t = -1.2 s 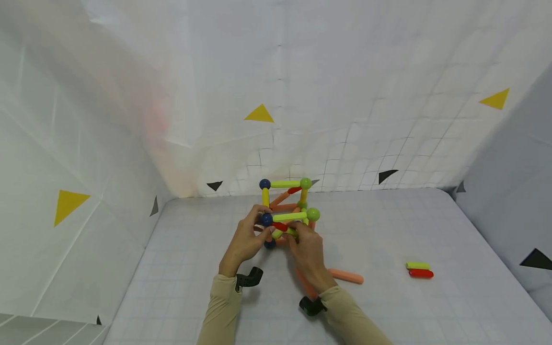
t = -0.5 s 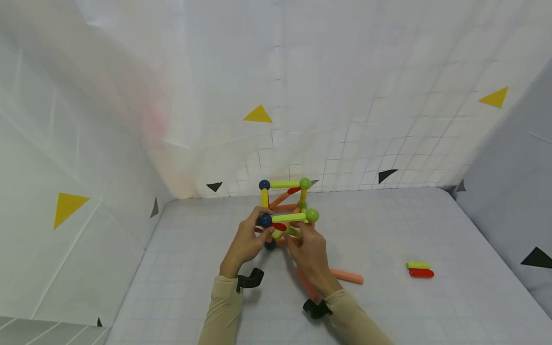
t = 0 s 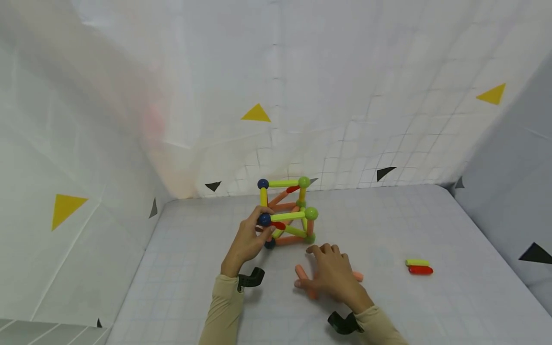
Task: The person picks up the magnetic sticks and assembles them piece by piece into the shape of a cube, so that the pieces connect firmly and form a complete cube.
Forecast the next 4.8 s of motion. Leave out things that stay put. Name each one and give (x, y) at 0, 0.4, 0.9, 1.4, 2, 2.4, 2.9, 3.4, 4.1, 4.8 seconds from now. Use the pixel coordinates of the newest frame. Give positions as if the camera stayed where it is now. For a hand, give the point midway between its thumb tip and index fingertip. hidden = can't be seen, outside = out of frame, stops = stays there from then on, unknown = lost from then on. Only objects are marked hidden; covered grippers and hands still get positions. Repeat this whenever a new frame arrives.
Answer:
long salmon magnetic stick: (306, 282) (312, 274) (314, 265) (314, 263) (330, 229) (320, 223) (312, 230) (289, 243) (305, 221) (301, 218)
left hand: (280, 221) (281, 222) (281, 222) (281, 222) (277, 217) (273, 241) (268, 225) (272, 224) (284, 219) (287, 222)
right hand: (307, 268) (317, 275) (320, 269) (322, 271) (334, 235) (324, 229) (316, 236) (294, 249) (319, 221) (315, 218)

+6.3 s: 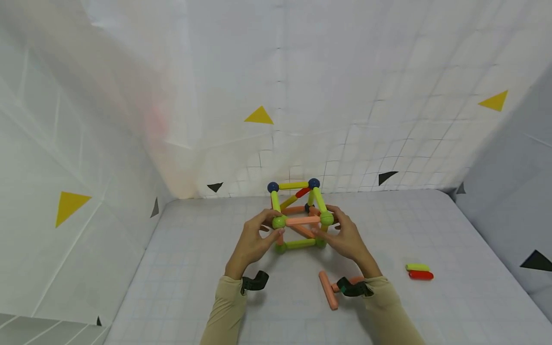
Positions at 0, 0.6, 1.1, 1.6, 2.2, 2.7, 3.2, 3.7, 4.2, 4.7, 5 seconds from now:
long salmon magnetic stick: (329, 290) (329, 290) (329, 290) (329, 290) (324, 292) (331, 275) (336, 257) (311, 252) (297, 240) (295, 235) (296, 234)
right hand: (323, 218) (323, 218) (327, 217) (336, 266) (325, 281) (329, 264) (335, 243) (312, 246) (300, 237) stops

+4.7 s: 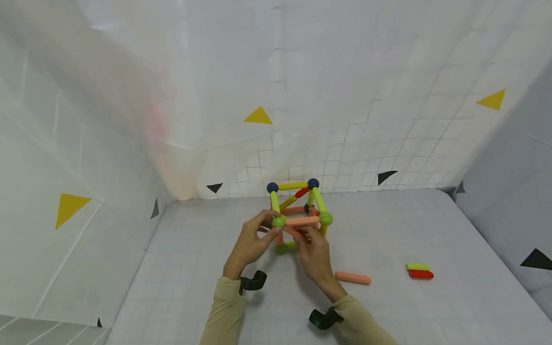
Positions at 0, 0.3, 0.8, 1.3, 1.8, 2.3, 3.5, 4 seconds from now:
short yellow-green magnetic stick: (417, 266) (417, 266) (417, 266) (417, 266) (415, 263) (403, 243) (310, 244) (311, 247)
right hand: (299, 232) (302, 234) (354, 234) (415, 257) (413, 265) (403, 243) (315, 245) (314, 246)

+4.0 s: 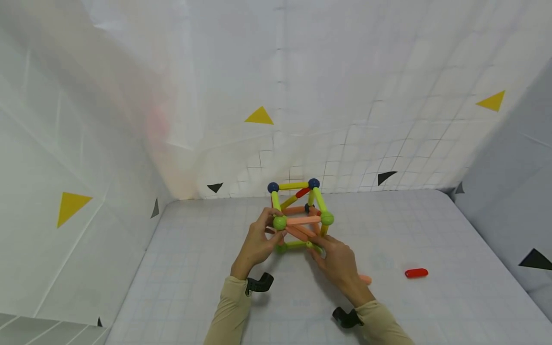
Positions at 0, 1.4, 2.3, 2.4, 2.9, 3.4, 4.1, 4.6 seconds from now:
right hand: (314, 246) (314, 249) (324, 247) (323, 246) (319, 242) (316, 242) (313, 240) (310, 235)

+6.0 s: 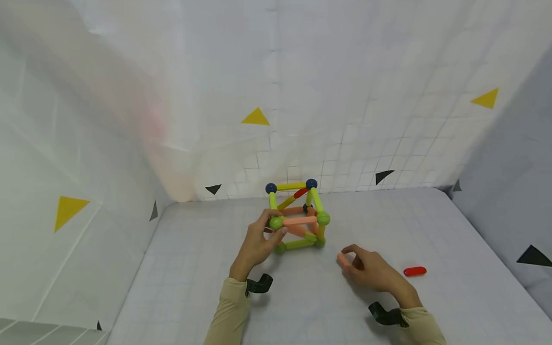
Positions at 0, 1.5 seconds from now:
long salmon magnetic stick: (348, 265) (288, 203)
right hand: (349, 261) (301, 191)

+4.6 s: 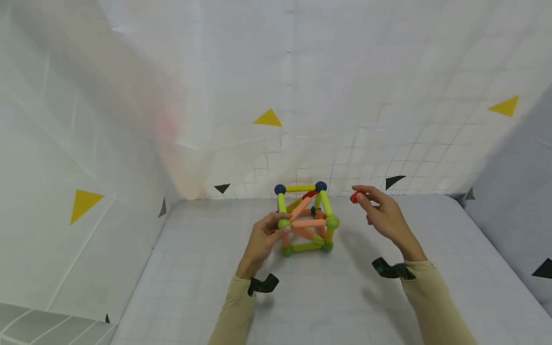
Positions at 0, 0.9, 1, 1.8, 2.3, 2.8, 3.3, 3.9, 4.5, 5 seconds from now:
short red magnetic stick: (355, 197) (310, 192) (309, 192) (322, 180) (314, 189) stops
right hand: (359, 193) (317, 188) (316, 189) (320, 181) (322, 190) (322, 192) (318, 196) (314, 199) (320, 194) (319, 195)

